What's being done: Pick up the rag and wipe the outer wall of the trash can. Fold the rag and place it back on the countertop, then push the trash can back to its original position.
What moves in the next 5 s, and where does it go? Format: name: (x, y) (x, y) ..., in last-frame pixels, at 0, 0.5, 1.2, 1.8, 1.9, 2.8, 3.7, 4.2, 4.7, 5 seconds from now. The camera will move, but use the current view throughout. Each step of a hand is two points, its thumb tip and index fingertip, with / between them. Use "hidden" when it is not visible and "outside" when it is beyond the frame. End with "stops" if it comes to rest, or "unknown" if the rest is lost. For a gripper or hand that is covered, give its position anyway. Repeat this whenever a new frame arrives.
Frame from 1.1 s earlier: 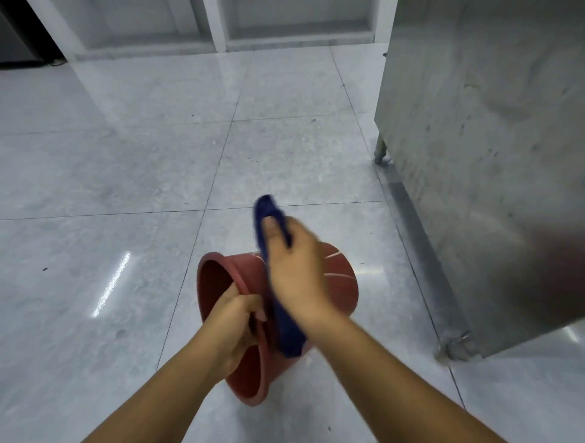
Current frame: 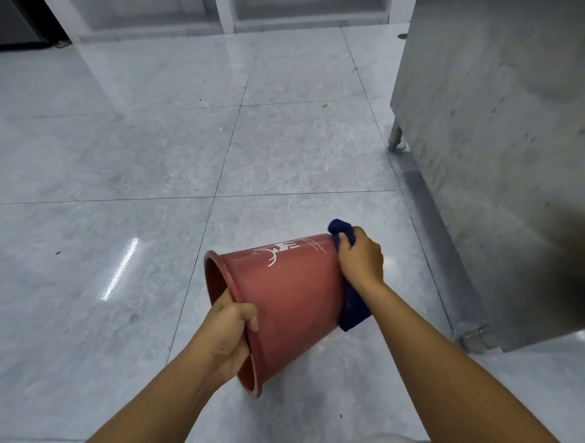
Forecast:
red plastic trash can: (279, 306) (278, 309) (281, 318) (273, 272) (270, 284) (273, 290) (290, 246) (282, 260) (291, 255) (291, 255)
dark blue rag: (349, 277) (296, 255) (338, 290) (401, 255) (352, 247) (343, 277) (419, 250) (409, 228) (400, 24) hidden
left hand: (253, 333)/(274, 295) (269, 308)/(290, 294) (261, 246)/(280, 254) (248, 217)/(264, 225) (245, 215)/(265, 231) (261, 228)/(276, 235) (291, 304)/(306, 289) (298, 339)/(304, 309) outside unknown
right hand: (344, 233)/(343, 237) (286, 210)/(287, 214) (321, 246)/(317, 257) (421, 216)/(405, 229) (365, 200)/(356, 221) (352, 234)/(343, 249) (436, 205)/(428, 224) (404, 165)/(398, 177) outside unknown

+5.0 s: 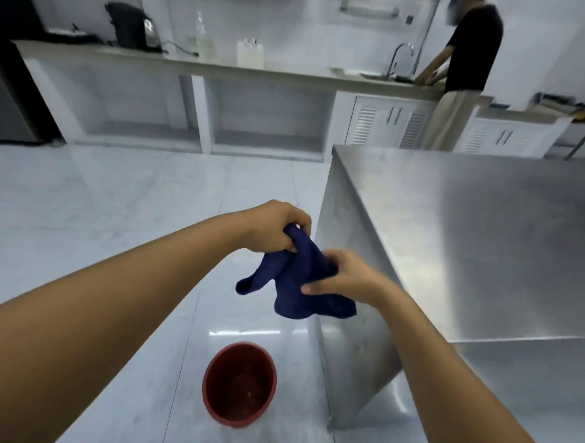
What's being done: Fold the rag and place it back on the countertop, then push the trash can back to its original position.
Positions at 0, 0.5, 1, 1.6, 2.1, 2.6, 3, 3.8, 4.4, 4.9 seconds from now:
red plastic trash can: (239, 385) (239, 385) (239, 385) (239, 385) (239, 385) (239, 385) (239, 385) (242, 385) outside outside
dark blue rag: (297, 279) (464, 236) (529, 236) (431, 274) (448, 290) (453, 285) stops
left hand: (291, 242)/(305, 243) (404, 180)/(420, 163) (485, 189)/(499, 190) (394, 227)/(400, 234) (435, 254)/(446, 254) (307, 238)/(309, 231) (192, 355)/(189, 342) (206, 406)/(205, 396) outside outside
right hand: (301, 287)/(308, 276) (542, 209)/(527, 202) outside (451, 278)/(452, 266) (467, 302)/(469, 284) (403, 270)/(399, 262) (305, 345)/(302, 340) (273, 387)/(271, 386) outside outside

